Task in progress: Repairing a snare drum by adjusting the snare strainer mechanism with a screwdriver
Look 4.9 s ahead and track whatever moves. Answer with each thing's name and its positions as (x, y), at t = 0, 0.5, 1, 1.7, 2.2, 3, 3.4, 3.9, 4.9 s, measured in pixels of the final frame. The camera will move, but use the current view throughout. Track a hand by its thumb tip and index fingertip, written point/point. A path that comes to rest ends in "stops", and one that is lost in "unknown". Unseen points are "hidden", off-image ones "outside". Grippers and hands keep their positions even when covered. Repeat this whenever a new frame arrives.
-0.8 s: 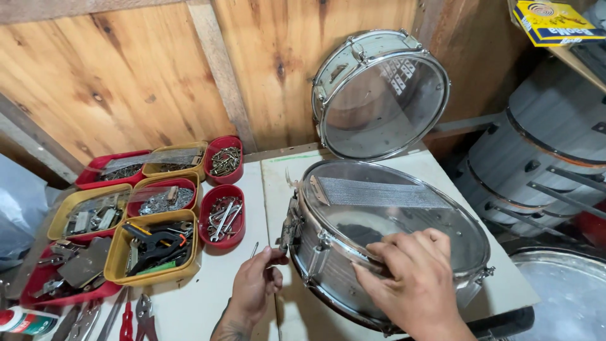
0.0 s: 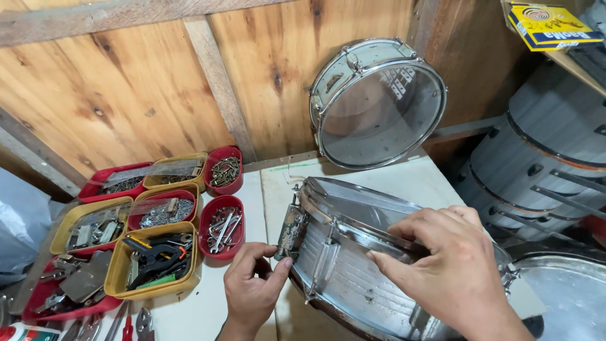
left hand: (285, 263)/(276, 253) (289, 249)/(281, 244) (273, 246)/(268, 228) (269, 217)/(270, 207) (277, 251)/(283, 238) (274, 226)/(278, 217) (276, 219)/(276, 212) (285, 230)/(286, 218) (292, 220)/(292, 225)
right hand: (383, 258)/(396, 242) (389, 244)/(404, 231) (395, 242)/(409, 224) (395, 249)/(407, 233) (393, 242)/(406, 229) (391, 261)/(403, 243) (386, 249)/(398, 233) (404, 225)/(422, 205) (404, 221)/(425, 202)

